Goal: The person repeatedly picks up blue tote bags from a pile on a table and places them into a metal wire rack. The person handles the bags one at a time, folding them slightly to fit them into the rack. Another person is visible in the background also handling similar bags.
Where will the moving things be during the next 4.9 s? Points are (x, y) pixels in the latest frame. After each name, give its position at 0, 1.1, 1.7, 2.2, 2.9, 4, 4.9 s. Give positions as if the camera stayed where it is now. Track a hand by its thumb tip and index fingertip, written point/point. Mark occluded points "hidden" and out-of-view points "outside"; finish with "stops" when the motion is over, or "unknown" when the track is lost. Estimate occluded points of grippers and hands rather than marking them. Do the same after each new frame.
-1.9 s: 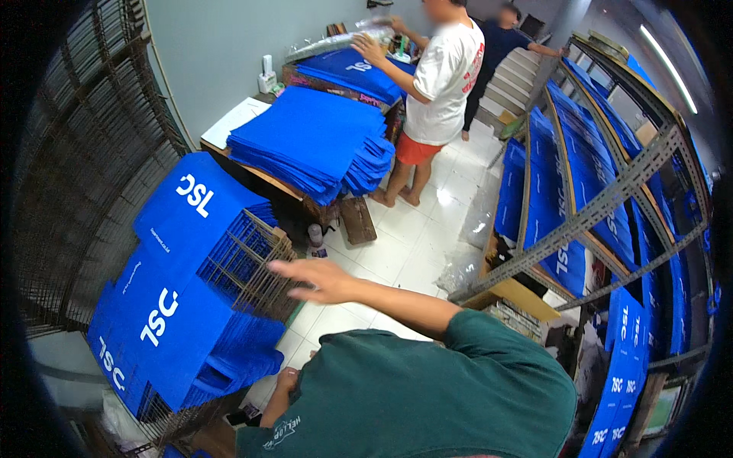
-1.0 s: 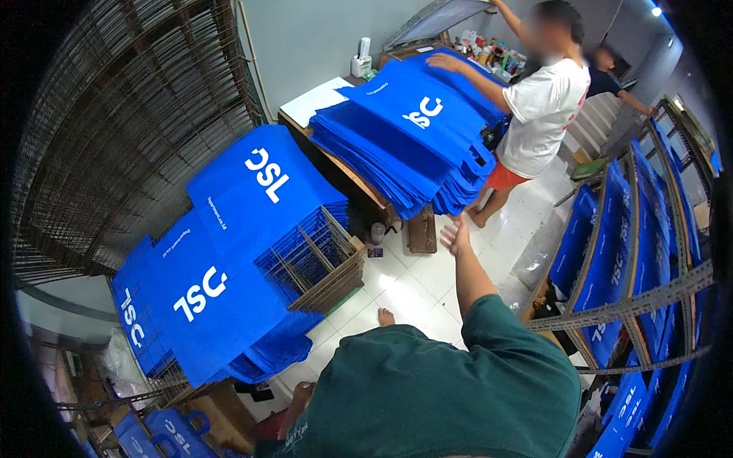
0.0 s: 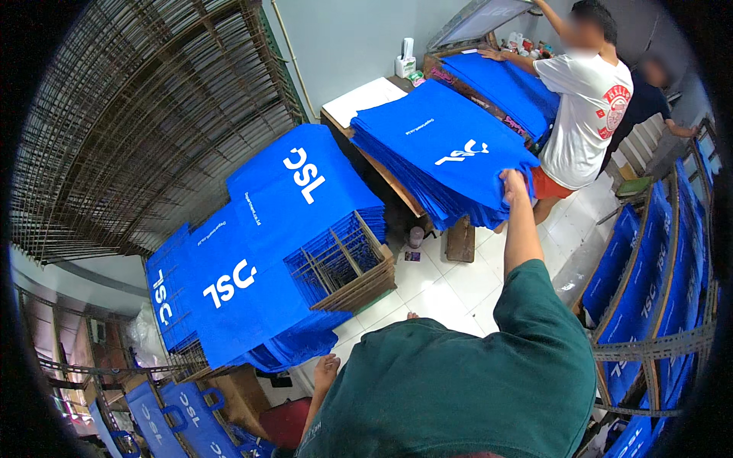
blue DSL tote bag: (449, 143) (534, 350) (415, 249) (174, 315) (116, 309) (172, 284) (177, 278)
left hand: (336, 359)/(334, 357) (506, 272)/(508, 253) (251, 211)/(308, 184) (79, 404)/(71, 374) (69, 318)/(70, 309) (171, 335)/(164, 337) (144, 316)/(134, 328)
right hand: (502, 172)/(503, 171) (633, 231)/(635, 201) (479, 385)/(436, 388) (331, 398)/(303, 378) (121, 270)/(120, 260) (216, 290)/(217, 287) (212, 288)/(215, 286)

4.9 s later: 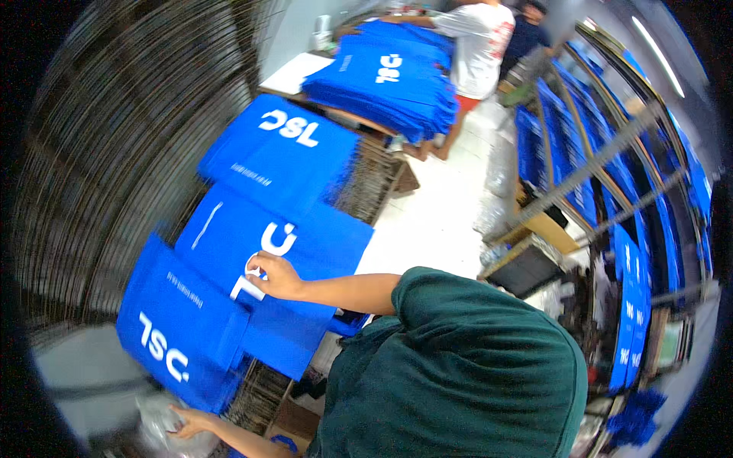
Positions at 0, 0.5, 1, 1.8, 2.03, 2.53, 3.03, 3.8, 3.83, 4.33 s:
blue DSL tote bag: (376, 69) (376, 69) (376, 69) (376, 76) (388, 84) (411, 95) (307, 158) (263, 255) stops
metal wire rack shelf: hidden (145, 119) (147, 142) (258, 236) (251, 246) stops
left hand: (166, 399)/(165, 428) (75, 80)/(79, 83) (74, 107)/(73, 108) (307, 292)/(308, 305) (383, 148)/(366, 160) (427, 84)/(416, 75) (317, 186)/(270, 149) (267, 354)/(244, 355) (267, 355)/(245, 356) (267, 360)/(249, 359)
right hand: (253, 275)/(255, 270) (451, 200)/(454, 200) (450, 132)/(451, 134) (433, 111)/(433, 111) (433, 109)/(433, 108) (470, 156)/(448, 162) (436, 151)/(423, 135) (361, 222)/(355, 209) stops

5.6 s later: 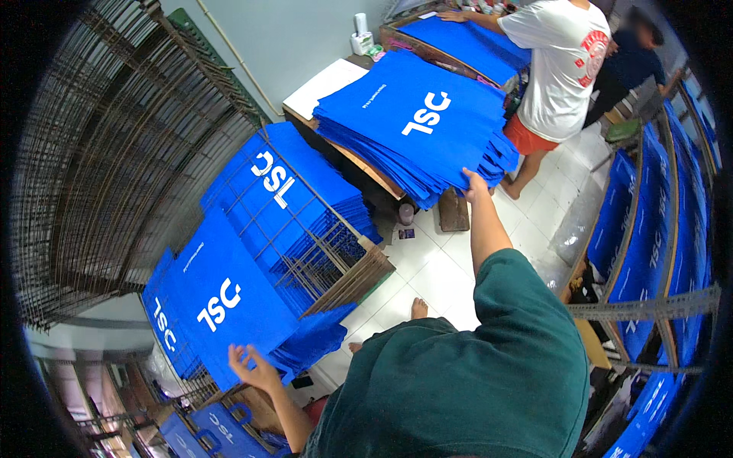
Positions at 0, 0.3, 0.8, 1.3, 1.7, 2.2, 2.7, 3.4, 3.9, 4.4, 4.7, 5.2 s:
blue DSL tote bag: (415, 112) (415, 123) (491, 293) (277, 277) (224, 230) (254, 195) (258, 196) (264, 191) stops
left hand: (250, 347)/(233, 345) (351, 257)/(364, 254) (415, 246)/(423, 248) (192, 304)/(193, 274) (206, 284)/(196, 263) (235, 259)/(232, 253) (235, 259)/(232, 253) (237, 260)/(232, 255) (237, 264)/(233, 259) (229, 263)/(221, 257) (255, 308)/(246, 302) (292, 344)/(287, 335)
right hand: (464, 167)/(467, 170) (485, 156)/(482, 150) (636, 267)/(631, 219) (515, 146)/(488, 89) (359, 143)/(339, 111) (351, 156)/(343, 144) (362, 156)/(353, 145) (348, 139)/(352, 126) (331, 142)/(345, 151) (349, 145)/(353, 145) (424, 183)/(427, 179) (429, 290)/(436, 279)

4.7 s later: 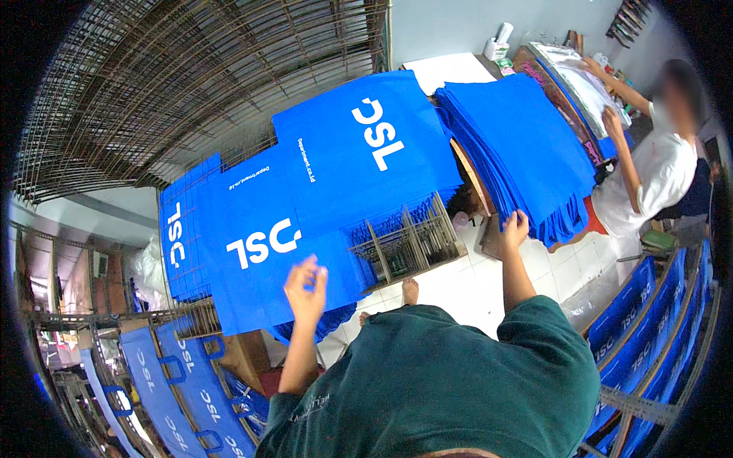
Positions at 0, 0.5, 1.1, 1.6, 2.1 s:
left hand: (322, 269)/(315, 258) (350, 322)/(350, 311) (403, 332)/(404, 321) (414, 344)/(407, 331) (360, 365)/(352, 362)
right hand: (515, 212)/(518, 209) (469, 306)/(477, 299) (490, 313)/(496, 307) (505, 308)/(508, 303) (494, 282)/(495, 273)

